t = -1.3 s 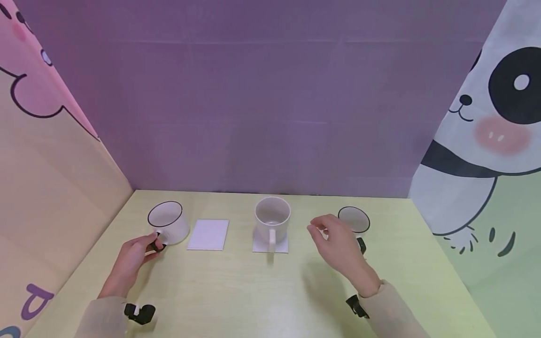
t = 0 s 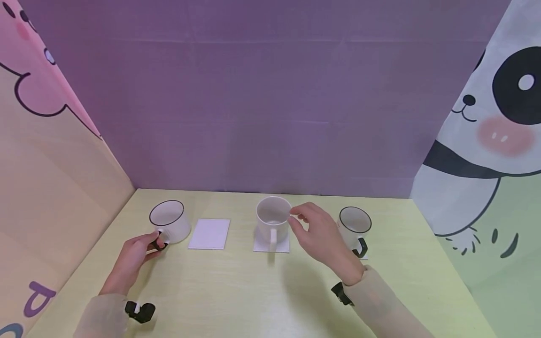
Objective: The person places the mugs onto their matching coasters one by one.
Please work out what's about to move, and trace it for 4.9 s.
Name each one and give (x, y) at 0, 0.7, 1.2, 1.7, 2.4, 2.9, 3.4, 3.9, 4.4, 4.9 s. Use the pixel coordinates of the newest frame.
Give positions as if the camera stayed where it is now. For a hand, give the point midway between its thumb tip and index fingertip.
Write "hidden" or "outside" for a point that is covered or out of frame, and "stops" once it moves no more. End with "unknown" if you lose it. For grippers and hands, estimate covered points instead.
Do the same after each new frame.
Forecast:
right hand: (281, 216) (272, 213) (267, 213) (257, 213) (245, 211) (238, 210) (235, 207) (228, 208) (221, 207) (215, 206)

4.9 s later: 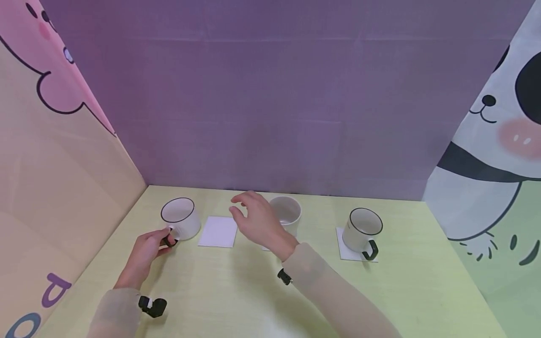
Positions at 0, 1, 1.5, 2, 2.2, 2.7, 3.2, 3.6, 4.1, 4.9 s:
right hand: (226, 204) (218, 210) (217, 215) (220, 217) (220, 218) (220, 219) (221, 222) (222, 223) (222, 225) (225, 230)

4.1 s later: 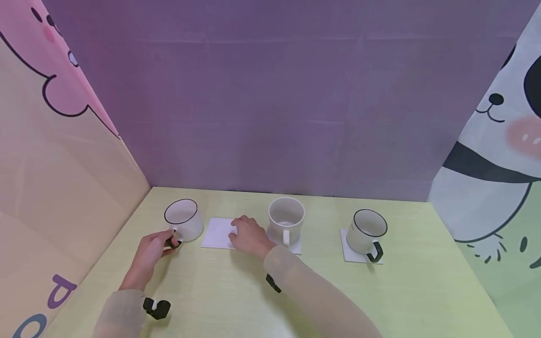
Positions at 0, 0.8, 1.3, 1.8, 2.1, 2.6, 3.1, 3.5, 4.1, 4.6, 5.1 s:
short white mug with black rim and handle: (184, 220) (184, 220) (185, 220) (184, 220) (184, 220) (184, 220) (185, 219) (187, 219) (189, 216) (191, 213) (194, 210)
left hand: (171, 232) (171, 232) (171, 232) (172, 233) (172, 233) (173, 233) (173, 231) (173, 231) (174, 229) (177, 227) (179, 225)
right hand: (225, 227) (228, 232) stops

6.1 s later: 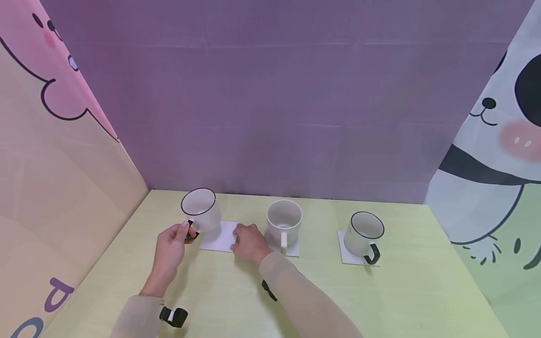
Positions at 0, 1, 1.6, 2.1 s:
short white mug with black rim and handle: (201, 210) (211, 215) (215, 220) (215, 221)
left hand: (187, 225) (196, 228) (199, 231) (200, 232)

